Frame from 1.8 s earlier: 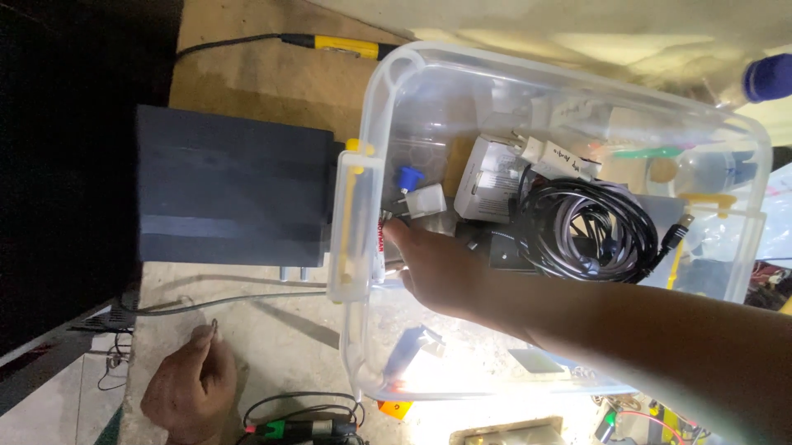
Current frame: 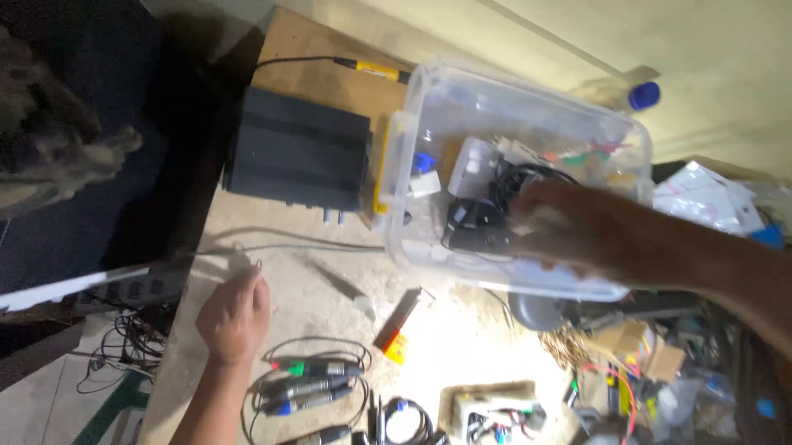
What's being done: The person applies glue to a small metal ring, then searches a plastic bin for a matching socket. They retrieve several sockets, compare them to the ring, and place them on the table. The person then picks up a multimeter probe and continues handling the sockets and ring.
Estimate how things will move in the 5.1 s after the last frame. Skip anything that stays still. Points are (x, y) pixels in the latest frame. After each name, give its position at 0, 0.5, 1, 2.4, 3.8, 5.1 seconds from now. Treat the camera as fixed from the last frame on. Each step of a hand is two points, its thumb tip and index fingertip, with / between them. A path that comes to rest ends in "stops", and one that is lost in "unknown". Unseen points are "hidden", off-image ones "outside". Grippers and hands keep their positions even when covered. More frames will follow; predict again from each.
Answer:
coiled black cable: (532, 188) (532, 188) hidden (529, 202) (523, 220) (523, 220)

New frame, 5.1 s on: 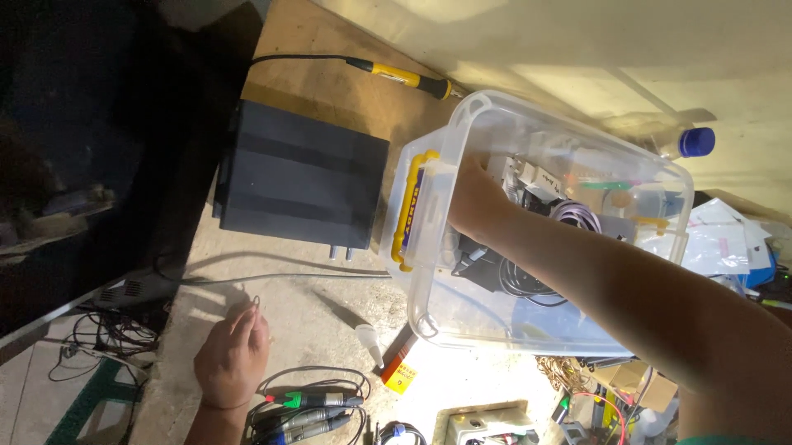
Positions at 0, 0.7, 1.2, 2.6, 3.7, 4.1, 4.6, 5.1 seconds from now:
small metal ring: (256, 300) (256, 306) (249, 314) (259, 315) (267, 313) stops
single metal jack adapter: hidden (491, 236) hidden outside stops
small white box: (501, 173) (501, 173) (501, 173) (501, 173) (502, 211) (490, 210) (483, 213) (506, 202)
left hand: (257, 311)/(256, 313) (258, 318)/(257, 312) (244, 321)/(240, 321) (255, 324)/(256, 318) (268, 324)/(268, 322) stops
right hand: (429, 179)/(427, 192) (514, 259)/(510, 248) outside outside/(675, 381) (528, 196)/(514, 183) (507, 203)/(481, 176) (501, 163)/(458, 172) (539, 197)/(513, 183)

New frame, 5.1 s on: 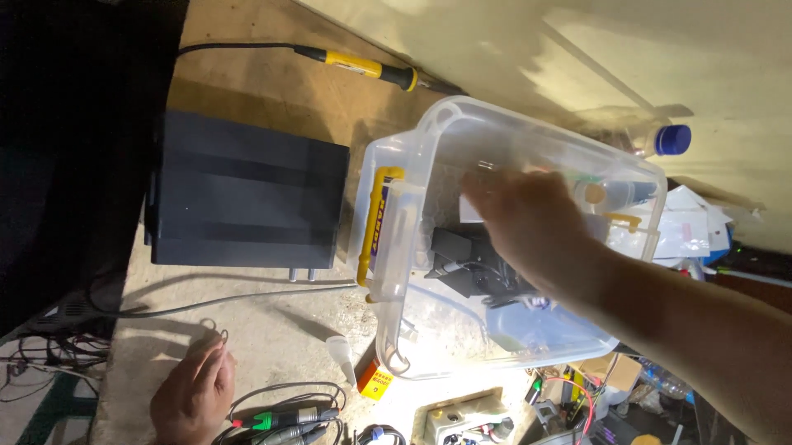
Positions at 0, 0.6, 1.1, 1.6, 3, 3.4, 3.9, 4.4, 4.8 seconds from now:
small metal ring: (224, 335) (221, 333) (221, 323) (218, 334) (401, 406) (375, 368) (367, 373) (388, 409) outside
small white box: (475, 205) (469, 186) (469, 186) hidden hidden hidden hidden hidden hidden
left hand: (224, 346)/(223, 345) (228, 347)/(221, 349) (220, 333)/(217, 330) (213, 344)/(213, 332) (398, 413)/(386, 400) (377, 372)/(367, 362) (360, 376)/(359, 371) (388, 409)/(384, 405) outside
right hand: (508, 200)/(481, 186) (465, 215)/(461, 148) unknown

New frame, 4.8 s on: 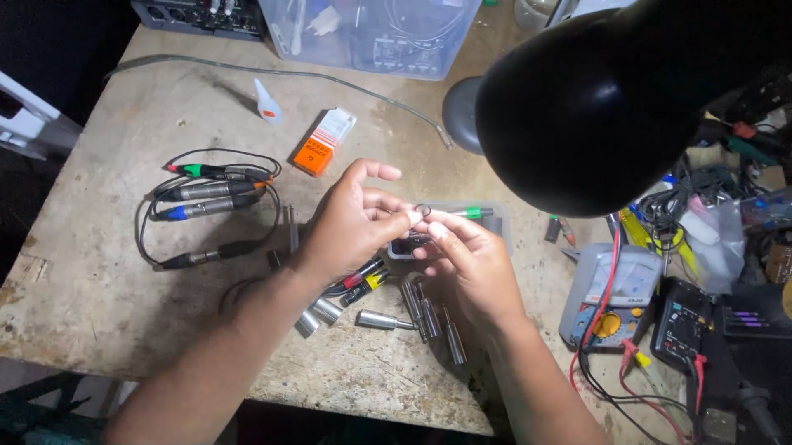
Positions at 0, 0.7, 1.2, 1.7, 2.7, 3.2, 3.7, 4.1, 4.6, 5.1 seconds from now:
small metal ring: (423, 211) (439, 222) (444, 227) (446, 247) (450, 280) (449, 281) (463, 284) hidden hidden hidden
left hand: (403, 220)/(394, 177) (427, 232)/(418, 189) (437, 234)/(427, 191) (451, 254)/(463, 234) (371, 255)/(374, 253) (364, 280)/(374, 275) (304, 312)/(302, 296) (295, 336)/(296, 325) (285, 333)/(286, 321) (282, 370)/(290, 339)
right hand: (433, 226)/(426, 212) (447, 225)/(440, 226) (455, 232)/(445, 215) (450, 251)/(448, 244) (454, 298)/(453, 286) (450, 291)/(452, 285) (462, 295)/(464, 289) (360, 192)/(357, 185) (324, 144)/(321, 145) (442, 391)/(399, 370)

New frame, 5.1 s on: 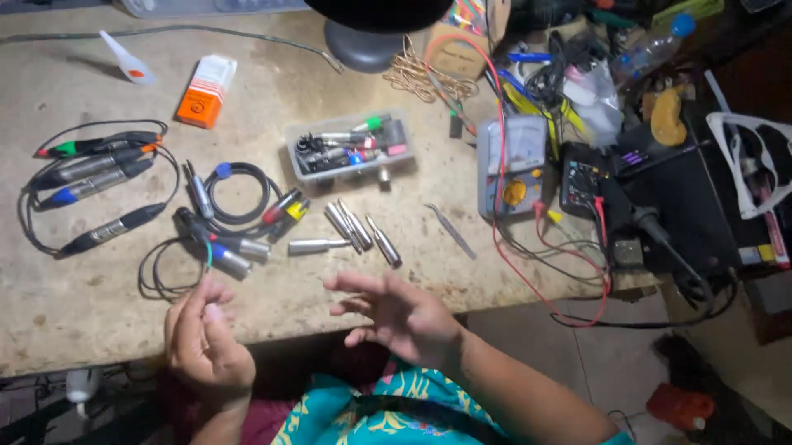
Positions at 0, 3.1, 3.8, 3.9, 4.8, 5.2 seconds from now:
small cardboard box of colored pieces: (465, 40) (579, 25) (577, 53) (588, 53) (466, 268) (474, 282)
multimeter probe with red lead: (459, 111) hidden (475, 62) (464, 67) (472, 122) (472, 122)
left hand: (210, 308)/(214, 280) (408, 374)/(411, 346) (494, 60)/(486, 64) (467, 67)/(456, 67) (446, 143)/(427, 144) (477, 331)/(458, 256)
right hand: (375, 286)/(336, 284) (588, 42)/outside (581, 84)/outside (596, 82)/outside (484, 328)/(518, 235) (485, 317)/(504, 246)

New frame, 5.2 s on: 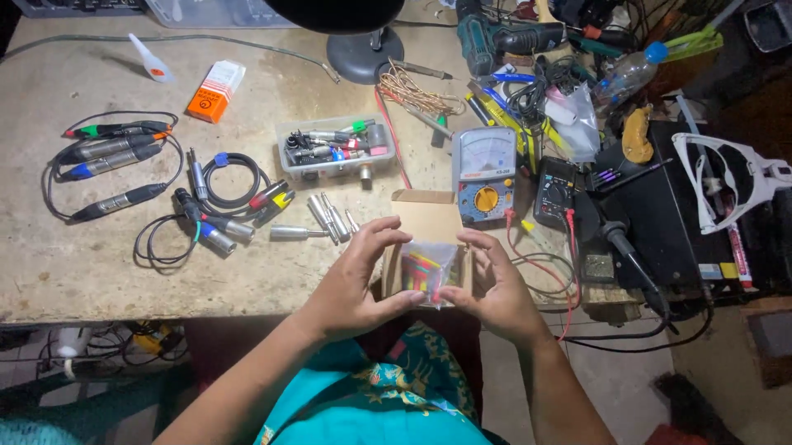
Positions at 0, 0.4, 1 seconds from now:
left hand: (421, 305)/(410, 237) (416, 277)/(406, 226) (416, 327)/(434, 279)
right hand: (438, 300)/(461, 236) (443, 288)/(435, 261) (438, 311)/(441, 292)

